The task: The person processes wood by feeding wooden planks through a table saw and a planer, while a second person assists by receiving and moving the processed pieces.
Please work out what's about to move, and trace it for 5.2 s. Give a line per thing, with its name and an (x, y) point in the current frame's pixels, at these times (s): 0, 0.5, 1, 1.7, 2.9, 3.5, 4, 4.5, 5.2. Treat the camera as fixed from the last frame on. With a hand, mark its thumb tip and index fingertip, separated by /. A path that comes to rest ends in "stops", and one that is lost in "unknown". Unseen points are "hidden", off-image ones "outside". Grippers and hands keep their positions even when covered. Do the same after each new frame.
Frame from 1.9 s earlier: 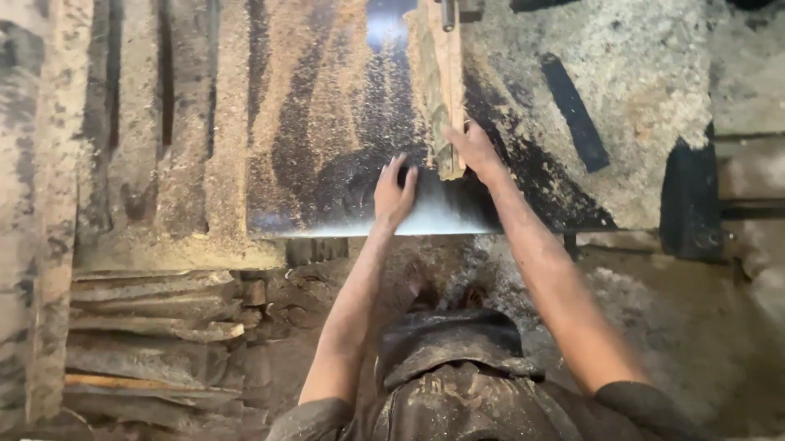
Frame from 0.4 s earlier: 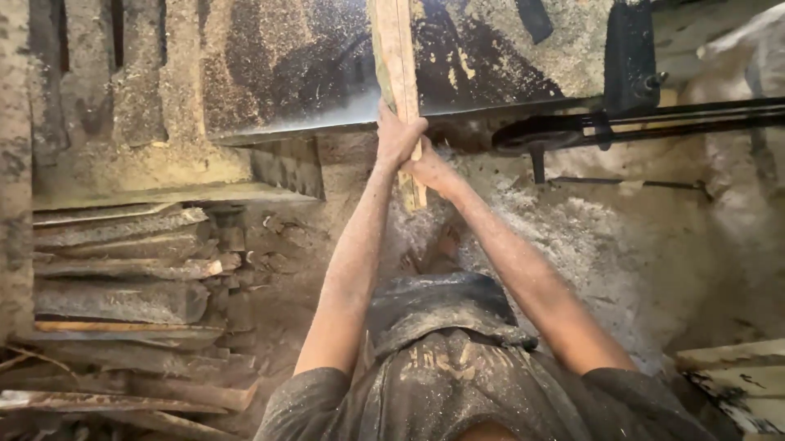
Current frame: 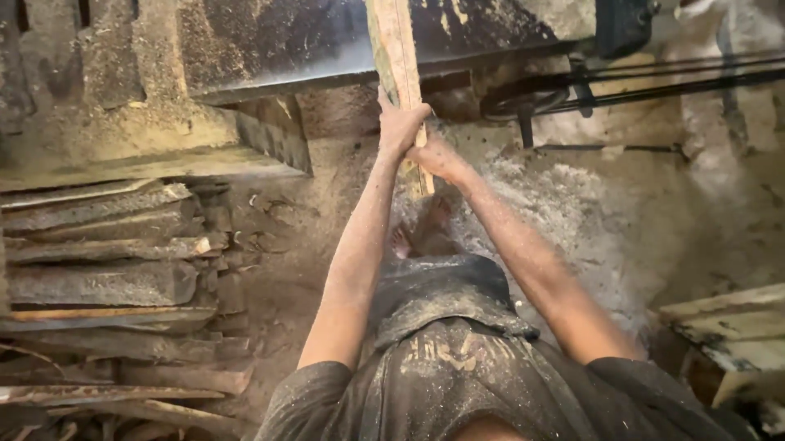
long wooden slab with greenish bark edge: (399, 80) (407, 125) (412, 162) (421, 203) (432, 272) (438, 294) (443, 323) (445, 346) (451, 375)
left hand: (424, 107)/(376, 85) (431, 154)/(383, 128) (435, 191)/(389, 161) (441, 228)/(397, 195) (458, 288)/(404, 253) (458, 310)/(409, 275) (462, 340)/(414, 301) (466, 361)/(416, 322) (472, 391)/(423, 349)
right hand: (404, 151)/(402, 123) (405, 197)/(415, 156) (413, 237)/(417, 196) (422, 272)/(418, 237) (429, 334)/(430, 292) (435, 355)/(433, 317) (436, 388)/(435, 334) (440, 412)/(437, 358) outside/(446, 380)

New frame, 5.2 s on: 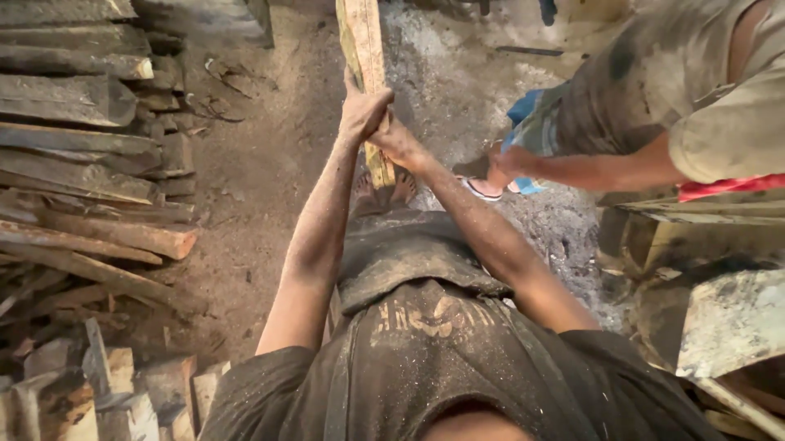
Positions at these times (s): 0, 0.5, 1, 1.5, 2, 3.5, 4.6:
long wooden slab with greenish bark edge: (365, 74) (375, 94) (376, 119) (366, 143) (356, 146) (276, 63) outside
wide sawn board with dark patch: hidden hidden hidden hidden (459, 163) outside hidden
left hand: (386, 94)/(342, 66) (391, 115)/(342, 89) (387, 147)/(337, 119) (382, 200)/(336, 168) (375, 290)/(351, 265) (285, 148)/(262, 133) outside
right hand: (354, 131)/(364, 100) (358, 154)/(366, 127) (356, 191)/(363, 162) (355, 238)/(365, 206) (487, 313)/(477, 300) (275, 18)/outside outside

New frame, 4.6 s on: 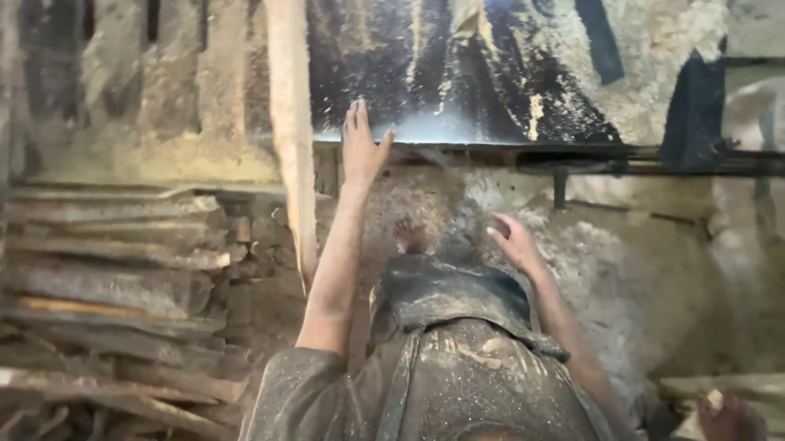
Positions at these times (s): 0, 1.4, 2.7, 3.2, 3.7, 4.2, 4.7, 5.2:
narrow rough tapered wooden slab: (466, 17) (460, 227) outside outside outside outside (348, 422) (280, 112)
long pale sawn board: hidden hidden hidden hidden outside outside (597, 283) (597, 283)
left hand: (392, 134)/(363, 102) (469, 262)/(429, 219) outside/(427, 427) outside outside outside (379, 439)/(373, 415) (404, 304)/(393, 280)
right hand: (490, 231)/(495, 215) (440, 285)/(453, 257) outside outside outside outside outside (477, 431)/(477, 409)

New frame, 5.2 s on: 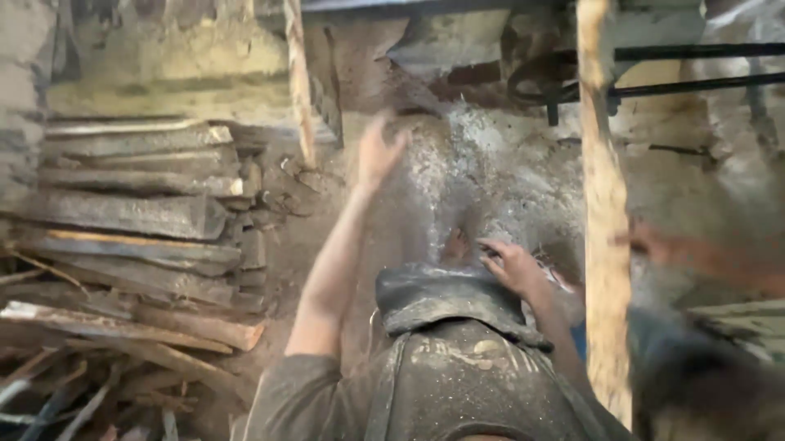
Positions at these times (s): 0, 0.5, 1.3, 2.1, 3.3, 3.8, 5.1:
left hand: (403, 135)/(390, 113) (401, 143)/(393, 137) outside outside outside outside outside
right hand: (483, 259)/(482, 241) (497, 124)/(490, 111) (470, 34)/(466, 24) outside outside outside (436, 9)/(440, 3)

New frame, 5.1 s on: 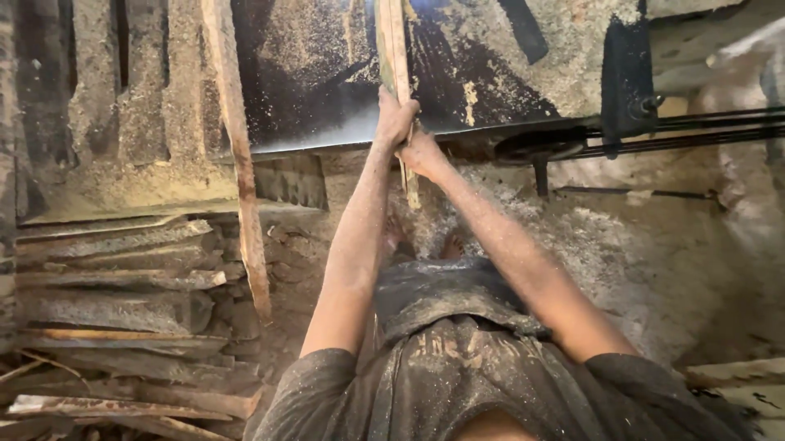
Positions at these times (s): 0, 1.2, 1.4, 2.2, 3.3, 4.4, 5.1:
long wooden slab with greenish bark edge: (396, 86) (404, 122) (405, 140) (409, 174) (411, 231) (423, 291) (419, 310)
left hand: (413, 104)/(385, 84) (426, 159)/(391, 141) (423, 174)/(391, 149) (428, 211)/(391, 183) (429, 267)/(398, 235) (440, 326)/(400, 288) (438, 355)/(405, 314)
right hand: (392, 145)/(398, 129) (422, 167)/(400, 165) (424, 178)/(403, 184) (423, 221)/(406, 226) (437, 275)/(408, 281) (442, 334)/(415, 339) (444, 357)/(415, 362)

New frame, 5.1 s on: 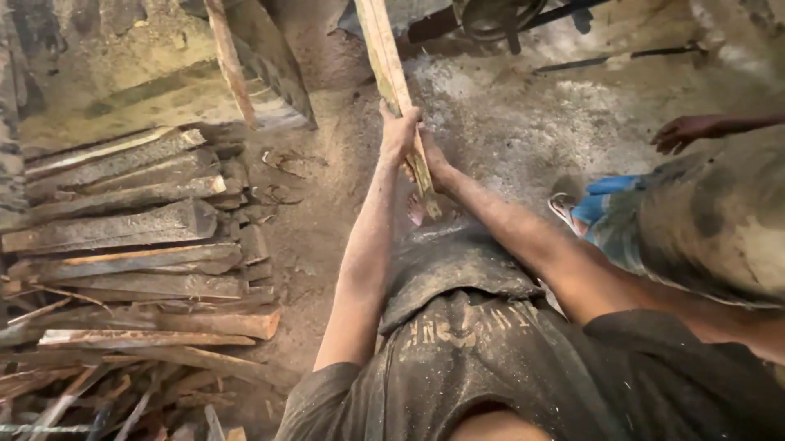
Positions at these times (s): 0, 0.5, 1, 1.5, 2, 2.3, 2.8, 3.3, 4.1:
long wooden slab with greenish bark edge: (395, 92) (401, 114) (409, 143) (416, 169) (421, 184) (423, 193) (431, 225) (429, 264) (464, 286)
left hand: (416, 113)/(382, 97) (422, 132)/(386, 114) (429, 158)/(397, 138) (436, 184)/(402, 163) (441, 199)/(400, 179) (446, 202)/(408, 179) (451, 232)/(407, 206) (453, 272)/(408, 241) (522, 362)/(480, 332)
right hand: (424, 123)/(400, 146) (431, 141)/(405, 167) (438, 167)/(409, 189) (447, 196)/(417, 215) (450, 207)/(423, 228) (451, 214)/(424, 230) (449, 242)/(426, 253) (443, 287)/(426, 281) (563, 432)/(548, 383)

